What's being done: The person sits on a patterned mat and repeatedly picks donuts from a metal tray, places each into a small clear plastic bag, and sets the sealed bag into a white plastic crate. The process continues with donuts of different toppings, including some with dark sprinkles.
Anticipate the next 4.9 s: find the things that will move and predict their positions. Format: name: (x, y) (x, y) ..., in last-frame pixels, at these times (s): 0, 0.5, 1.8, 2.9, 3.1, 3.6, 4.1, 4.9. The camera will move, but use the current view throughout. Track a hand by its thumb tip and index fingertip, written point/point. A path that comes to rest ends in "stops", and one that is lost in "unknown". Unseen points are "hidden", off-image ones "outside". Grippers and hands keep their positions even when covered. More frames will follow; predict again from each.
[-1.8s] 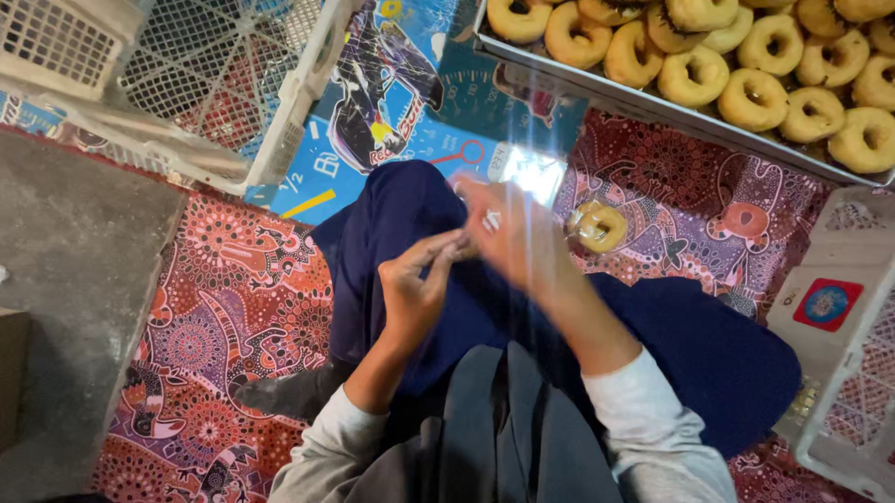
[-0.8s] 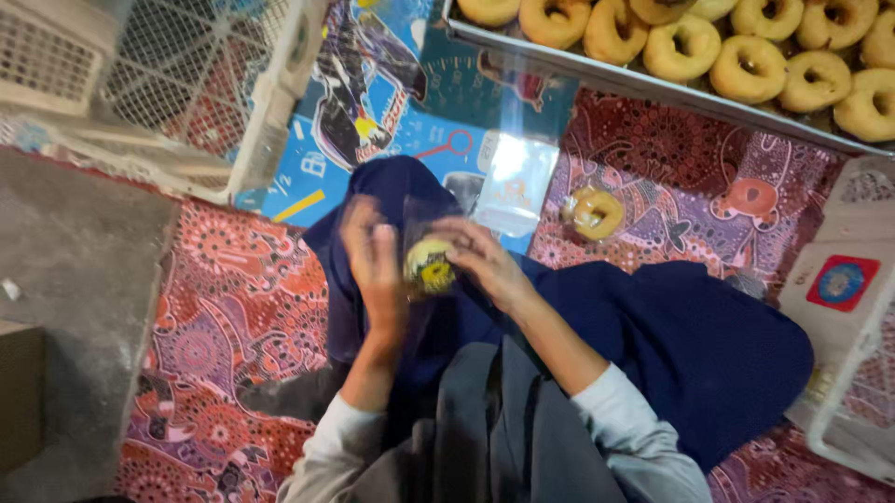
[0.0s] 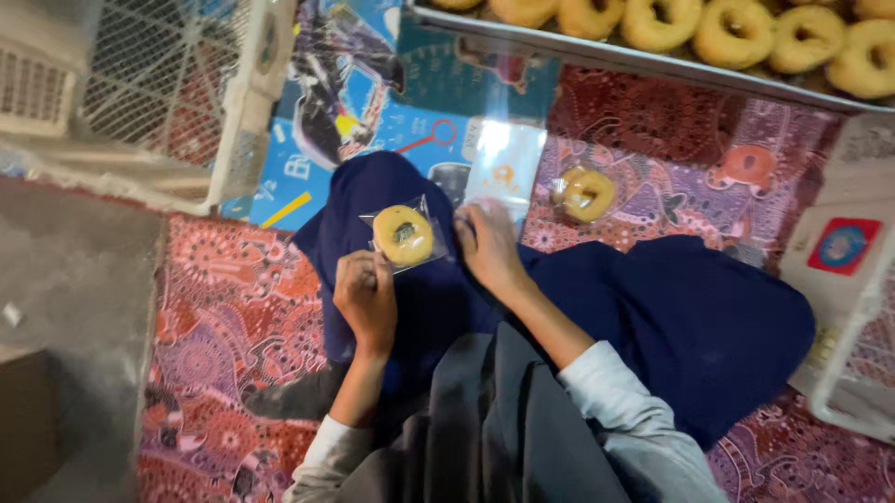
bagged yellow donut: (586, 194) (591, 198) (854, 341) (854, 356) stops
bagged donut with dark sprinkles: (404, 235) (571, 196) (824, 336) (832, 360) stops
donut with chocolate sprinkles: outside outside outside outside outside outside outside (471, 136)
clear plastic bag with yellow logo: hidden hidden (484, 173) (502, 170) (503, 169) (498, 112) (439, 99) (462, 115)
left hand: (379, 258)/(378, 272) (567, 184)/(546, 180) (477, 144)/(473, 140) (546, 177)/(542, 131) (513, 146)/(502, 99) (483, 129)/(463, 75) (371, 57)/(408, 58) (368, 85)/(413, 34)
right hand: (453, 231)/(459, 226) (596, 190)/(600, 192) (841, 336)/outside (549, 162)/(546, 148) (546, 156)/(553, 128) (505, 173)/(504, 135) outside (472, 175)/(510, 112)

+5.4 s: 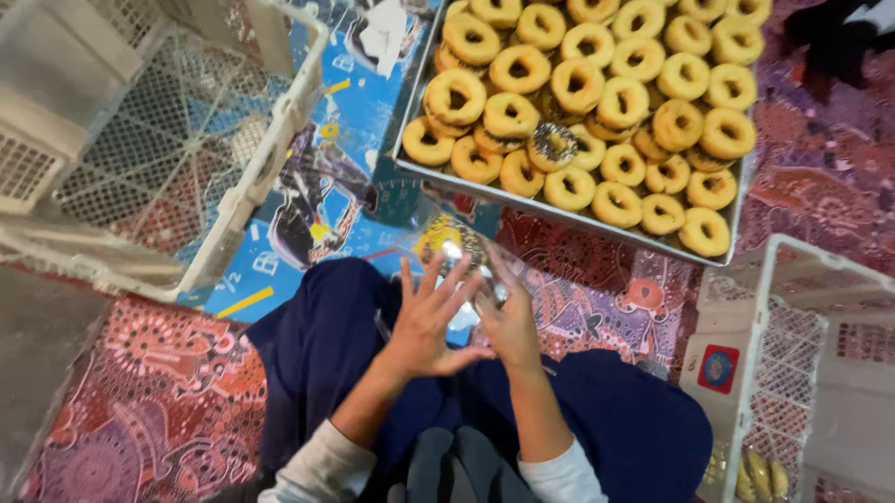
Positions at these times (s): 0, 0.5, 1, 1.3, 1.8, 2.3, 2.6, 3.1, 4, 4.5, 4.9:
donut with chocolate sprinkles: (453, 249) (371, 336) (388, 317) (367, 310) (379, 382) (350, 303) (387, 302) (526, 302) (535, 306) stops
clear plastic bag with yellow logo: (447, 242) (377, 329) (392, 315) (371, 307) (379, 365) (346, 304) (384, 304) (524, 303) (535, 306) stops
clear plastic bag with yellow logo: hidden hidden hidden hidden hidden hidden (475, 278) (465, 290) (490, 252) (502, 222) (446, 207)
left hand: (484, 338)/(458, 270) (356, 317)/(373, 315) (370, 315)/(376, 303) (357, 329)/(334, 308) (356, 362)/(350, 359) (306, 337)/(314, 345) (372, 328)/(369, 329) (471, 272)/(478, 266) (481, 292)/(485, 284) (485, 254)/(509, 229) (425, 179)/(434, 179)
right hand: (473, 285)/(479, 257) (380, 345)/(381, 344) (412, 273)/(404, 246) (398, 341)/(397, 303) (425, 328)/(410, 336) (389, 313)/(393, 316) (423, 317)/(419, 316) (527, 290)/(550, 278) (492, 266)/(511, 236) (490, 266)/(498, 231) (539, 161)/(600, 138)

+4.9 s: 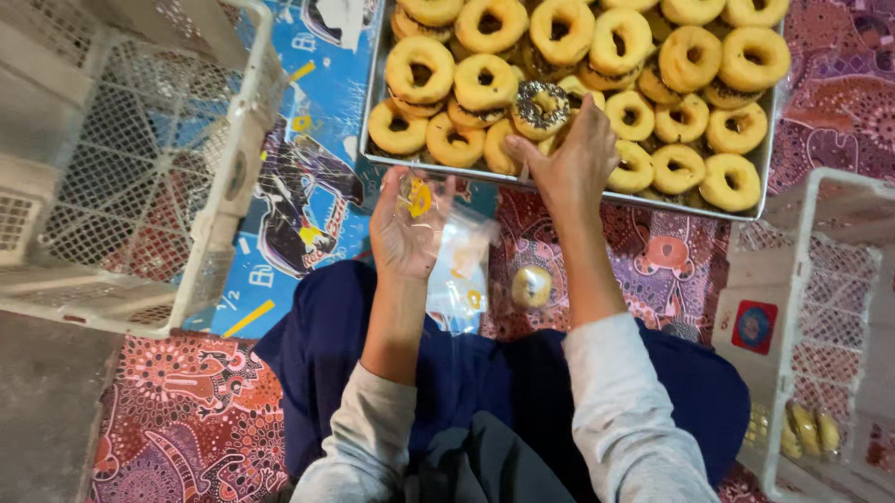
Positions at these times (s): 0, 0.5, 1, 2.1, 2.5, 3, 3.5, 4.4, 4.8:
donut with dark and white sprinkles: (541, 109) (474, 260) (432, 290) (371, 364) (365, 341) (380, 367) (361, 322) (542, 282) (543, 293)
clear plastic bag with yellow logo: (418, 204) (442, 234) (423, 280) (374, 349) (366, 339) (382, 354) (360, 321) (542, 282) (543, 293)
left hand: (389, 178)/(400, 175) (367, 191)/(400, 177) (456, 347)/(431, 304) (352, 368)/(355, 350) (347, 362)/(324, 328) (335, 354)/(352, 340) (337, 351)/(340, 358) (496, 252)/(493, 248) (486, 262)/(483, 251)
right hand: (517, 134)/(583, 97) (472, 290)/(493, 243) (451, 314)/(442, 261) (431, 328)/(426, 314) (384, 379)/(382, 326) (404, 341)/(386, 330) (400, 335)/(402, 336) (560, 269)/(573, 259) (505, 275)/(504, 268)

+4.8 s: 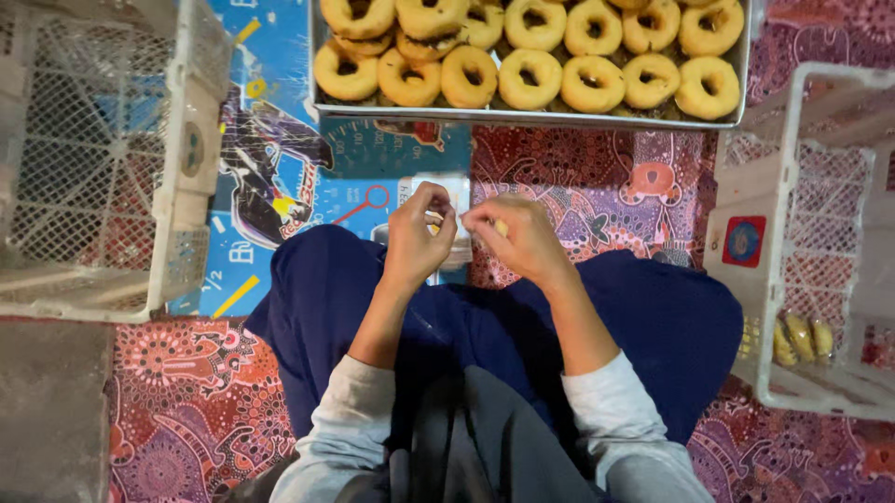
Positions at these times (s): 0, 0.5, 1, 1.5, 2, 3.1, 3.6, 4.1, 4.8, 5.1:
donut with chocolate sprinkles: (431, 15) (431, 15) (431, 15) (431, 15) (431, 15) (353, 182) (319, 335) (327, 337) (336, 339) (301, 296)
clear plastic bag with yellow logo: (443, 226) (434, 229) (453, 229) (438, 224) (375, 164) (370, 164) (351, 303) (336, 316) (354, 314) (321, 284)
left hand: (450, 210)/(445, 198) (451, 235)/(416, 194) (455, 236)/(457, 228) (432, 208)/(425, 197) (350, 154)/(338, 152) (355, 213)/(389, 158) (329, 302)/(335, 290) (338, 306)/(339, 287) (301, 310)/(325, 297) (316, 319)/(313, 326)
right hand: (470, 220)/(468, 213) (470, 220)/(469, 216) (490, 230)/(486, 198) (470, 254)/(466, 219) (455, 132)/(460, 130) (389, 217)/(402, 160) (371, 286)/(373, 272) (339, 310)/(311, 293) (369, 290)/(357, 287) (367, 284)/(373, 288)

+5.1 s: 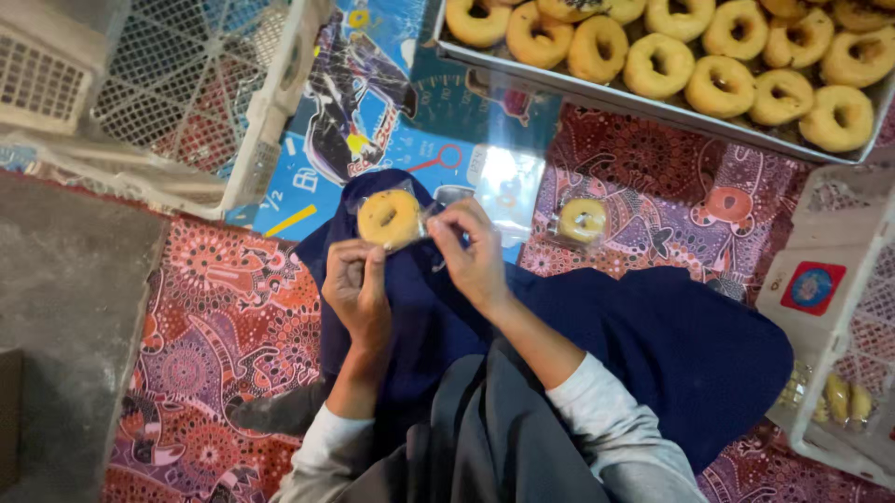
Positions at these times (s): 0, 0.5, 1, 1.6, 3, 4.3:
donut with chocolate sprinkles: hidden hidden (579, 224) hidden (850, 370) (850, 370)
donut with dark and white sprinkles: (582, 219) (582, 219) (604, 222) hidden (820, 369) outside
donut with chocolate sprinkles: (389, 219) (512, 221) (637, 214) (649, 218) (849, 374) outside
clear plastic bag with yellow logo: (582, 219) (582, 219) (603, 222) hidden hidden hidden
clear plastic bag with yellow logo: (389, 219) (498, 224) (619, 221) (608, 222) hidden hidden
clear plastic bag with yellow logo: hidden hidden (514, 187) (514, 187) (514, 187) (547, 167)
left hand: (375, 253)/(370, 260) (475, 235)/(461, 217) (569, 215)/(573, 212) (575, 212)/(576, 207) (469, 166)/(469, 159) (562, 191)/(581, 177)
right hand: (436, 229)/(439, 235) (502, 223)/(495, 221) (644, 211)/(638, 205) (613, 224)/(627, 203) (808, 344)/(819, 341) (692, 315)/(714, 276)

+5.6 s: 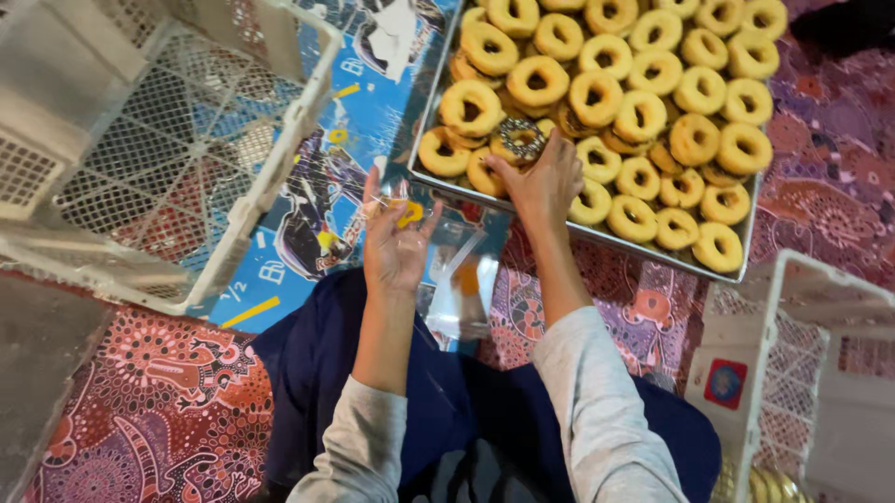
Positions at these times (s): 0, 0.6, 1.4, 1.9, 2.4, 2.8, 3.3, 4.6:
donut with dark and white sprinkles: (519, 141) (446, 256) (380, 363) (390, 360) (399, 358) (388, 327) (433, 339) (550, 316)
clear plastic bag with yellow logo: (406, 219) (427, 236) (379, 354) (379, 357) (397, 353) (388, 327) (433, 339) (550, 316)
left hand: (402, 214)/(375, 182) (372, 214)/(397, 191) (357, 345)/(363, 341) (376, 351)/(379, 336) (364, 341)/(362, 324) (356, 342)/(358, 344) (407, 326)/(400, 323) (456, 290)/(458, 280)
right hand: (495, 163)/(550, 137) (443, 274)/(465, 235) (393, 353)/(395, 337) (395, 339)/(381, 315) (407, 359)/(400, 334) (420, 321)/(417, 323) (461, 331)/(456, 340) (499, 299)/(501, 266)

